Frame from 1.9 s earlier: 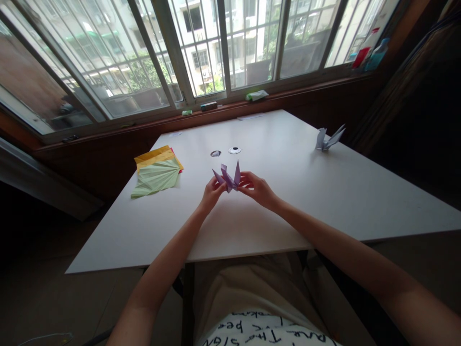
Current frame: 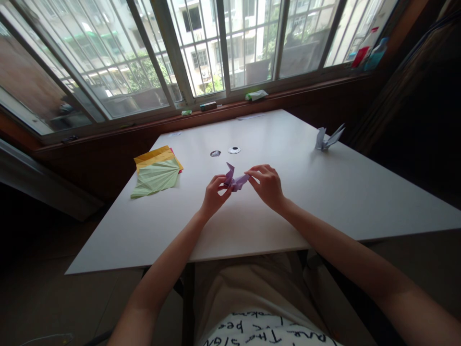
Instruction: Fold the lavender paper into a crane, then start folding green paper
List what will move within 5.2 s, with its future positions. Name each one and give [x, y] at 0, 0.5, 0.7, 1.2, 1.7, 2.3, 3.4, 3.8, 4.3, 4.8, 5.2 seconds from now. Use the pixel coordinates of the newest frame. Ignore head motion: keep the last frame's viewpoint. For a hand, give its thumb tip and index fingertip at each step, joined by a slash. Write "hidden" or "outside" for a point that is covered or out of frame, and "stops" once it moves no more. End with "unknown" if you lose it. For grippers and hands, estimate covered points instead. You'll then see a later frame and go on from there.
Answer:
lavender paper crane: [234, 181] [233, 180] [233, 181] [234, 181] [235, 182] [233, 181] [232, 180] [229, 179] [222, 176] [229, 177] [236, 179]
left hand: [233, 188]/[231, 184] [232, 186]/[230, 182] [231, 186]/[229, 182] [233, 188]/[231, 183] [229, 188]/[231, 181] [228, 187]/[230, 180] [229, 187]/[231, 181] [229, 185]/[228, 180] [224, 179]/[220, 177] [228, 181]/[223, 178] [230, 182]/[229, 180]
right hand: [249, 176]/[244, 175] [250, 176]/[242, 174] [251, 175]/[243, 176] [247, 179]/[243, 181] [244, 181]/[239, 182] [242, 187]/[240, 184] [242, 192]/[247, 191] [243, 183]/[247, 186] [243, 178]/[240, 179] [236, 188]/[242, 183] [238, 183]/[246, 183]

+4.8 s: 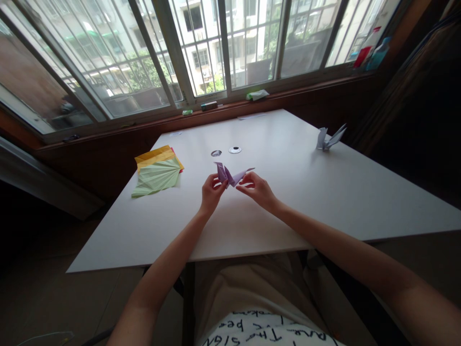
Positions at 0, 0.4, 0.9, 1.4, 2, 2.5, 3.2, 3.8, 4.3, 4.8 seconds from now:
lavender paper crane: [230, 177] [237, 179] [235, 180] [235, 185] [233, 184] [236, 183] [250, 167] [337, 145] [331, 145] [330, 144]
left hand: [229, 181]/[224, 177] [231, 182]/[230, 179] [227, 180]/[223, 178] [231, 187]/[227, 182] [231, 187]/[228, 184] [230, 188]/[229, 187] [230, 184]/[226, 183] [230, 185]/[227, 185] [232, 187]/[228, 186] [231, 188]/[232, 185]
right hand: [237, 187]/[243, 182] [239, 183]/[246, 183] [239, 184]/[245, 183] [240, 184]/[241, 182] [238, 186]/[239, 184] [243, 189]/[245, 187] [256, 172]/[258, 171] [341, 151]/[346, 151] [340, 146]/[348, 141] [306, 166]/[313, 147]

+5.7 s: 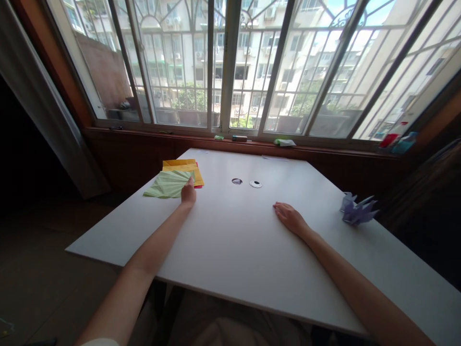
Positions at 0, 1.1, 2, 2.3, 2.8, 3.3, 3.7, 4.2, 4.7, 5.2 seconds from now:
light green paper sheet: [170, 184] [239, 196] [247, 213] [258, 222] [263, 232] [263, 231] [254, 216] [252, 210] [252, 209] [256, 205]
left hand: [198, 187]/[194, 183] [234, 212]/[252, 202] [246, 224]/[249, 225] [246, 227]/[248, 230] [253, 233]/[253, 216] unknown
right hand: [277, 211]/[272, 208] [275, 207]/[281, 193] [254, 229]/[250, 225] [260, 221]/[264, 229] [253, 227]/[250, 220] [270, 213]/[271, 204] [280, 206]/[281, 202] [274, 210]/[273, 205] [270, 212]/[271, 202] [276, 211]/[276, 201]

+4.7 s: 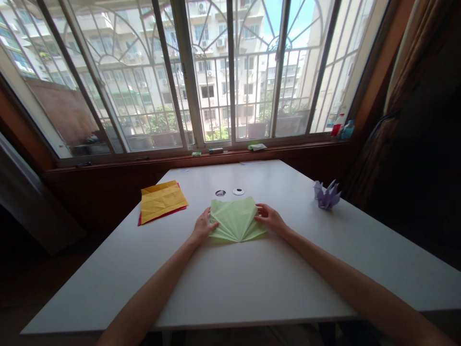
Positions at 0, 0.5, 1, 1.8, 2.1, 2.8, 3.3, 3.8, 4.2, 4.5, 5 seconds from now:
light green paper sheet: [236, 219] [237, 214] [238, 216] [242, 223] [242, 225] [243, 229] [241, 238] [241, 239] [242, 237] [242, 237] [239, 242]
left hand: [218, 223]/[213, 207] [218, 214]/[219, 209] [221, 217]/[221, 214] [219, 220]/[221, 216] [219, 216]/[220, 219] [214, 211]/[218, 223] [231, 225]/[232, 231] [232, 229]/[234, 231] [232, 231]/[232, 226] [232, 231]/[231, 224] [232, 235]/[232, 235]
right hand: [255, 217]/[254, 207] [259, 215]/[257, 205] [257, 215]/[253, 210] [261, 212]/[257, 212] [261, 211]/[261, 214] [257, 213]/[255, 205] [253, 220]/[251, 209] [253, 219]/[252, 208] [255, 217]/[253, 206] [255, 216]/[254, 206] [252, 221]/[251, 211]

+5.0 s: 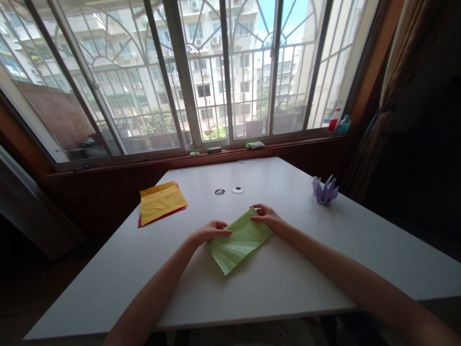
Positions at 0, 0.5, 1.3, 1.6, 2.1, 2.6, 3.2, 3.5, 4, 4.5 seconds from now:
light green paper sheet: [239, 240] [237, 238] [234, 255] stops
left hand: [232, 233]/[232, 233] [235, 230]/[234, 231] [233, 224]/[231, 222] stops
right hand: [252, 218]/[250, 209] [251, 214]/[251, 207] [246, 220]/[247, 221] stops

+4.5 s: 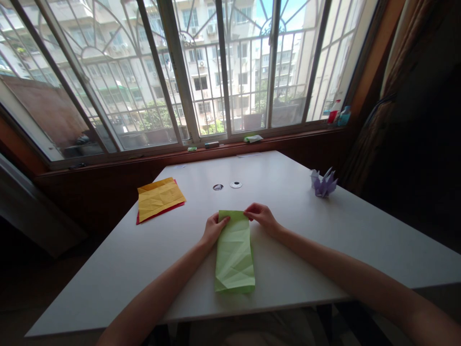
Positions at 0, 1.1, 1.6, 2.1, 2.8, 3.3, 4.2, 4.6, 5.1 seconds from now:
light green paper sheet: [235, 251] [234, 251] [249, 276] [236, 223] [243, 225] [239, 221] stops
left hand: [231, 218]/[229, 217] [223, 214]/[224, 214] [238, 230]/[232, 233] [214, 206]/[212, 210] [219, 219]/[222, 210] [216, 212]/[219, 208] [217, 212]/[218, 207] stops
right hand: [244, 214]/[247, 214] [244, 214]/[246, 215] [238, 227]/[240, 223] [249, 218]/[248, 215] [254, 211]/[253, 208] [256, 207]/[255, 205] [257, 204]/[256, 204] stops

